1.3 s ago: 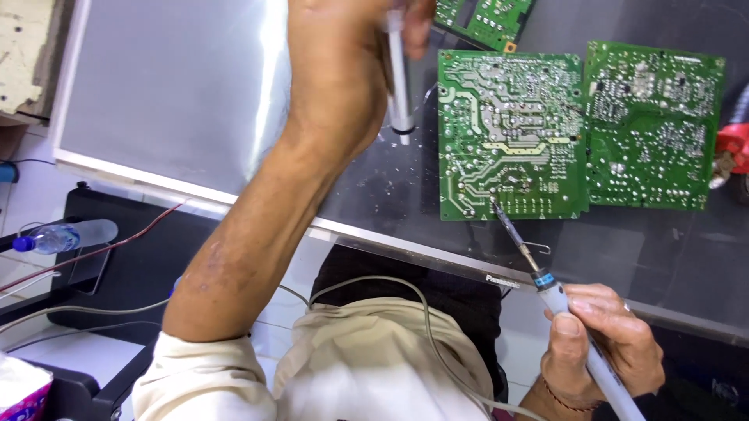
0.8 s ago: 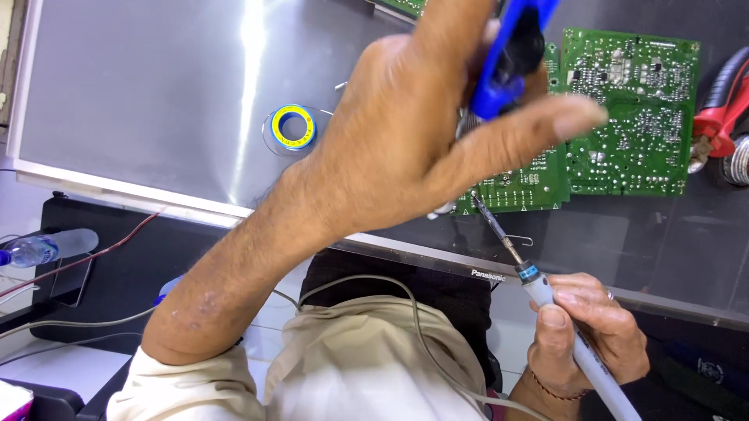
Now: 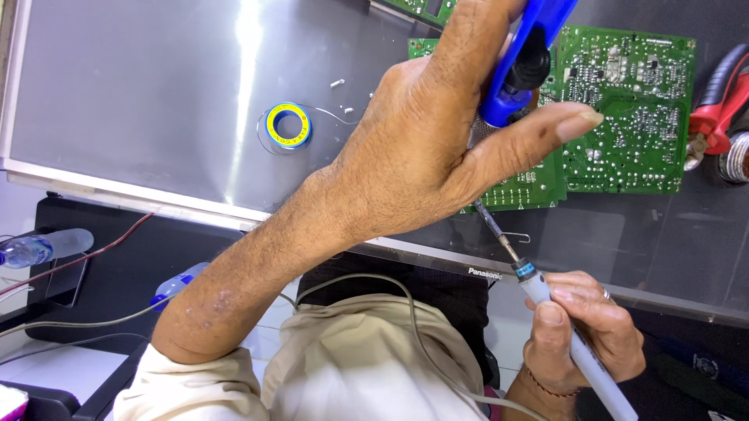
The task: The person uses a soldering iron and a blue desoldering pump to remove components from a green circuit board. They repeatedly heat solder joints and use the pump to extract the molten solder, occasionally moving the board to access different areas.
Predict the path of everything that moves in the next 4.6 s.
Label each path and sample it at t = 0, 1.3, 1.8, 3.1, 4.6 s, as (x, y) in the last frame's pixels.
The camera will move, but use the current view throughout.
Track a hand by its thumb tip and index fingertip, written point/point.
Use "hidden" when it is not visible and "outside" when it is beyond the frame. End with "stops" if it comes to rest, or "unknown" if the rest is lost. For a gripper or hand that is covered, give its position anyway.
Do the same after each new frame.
gray-handled soldering iron: (537, 290) (531, 296) (544, 289) (505, 298) (537, 294)
left hand: (580, 130)/outside (573, 132)/outside (559, 131)/outside (548, 135)/outside (555, 128)/outside
right hand: (549, 306)/(560, 301) (537, 314)/(553, 307) (568, 297)/(568, 304) (507, 315)/(520, 313) (555, 303)/(560, 308)

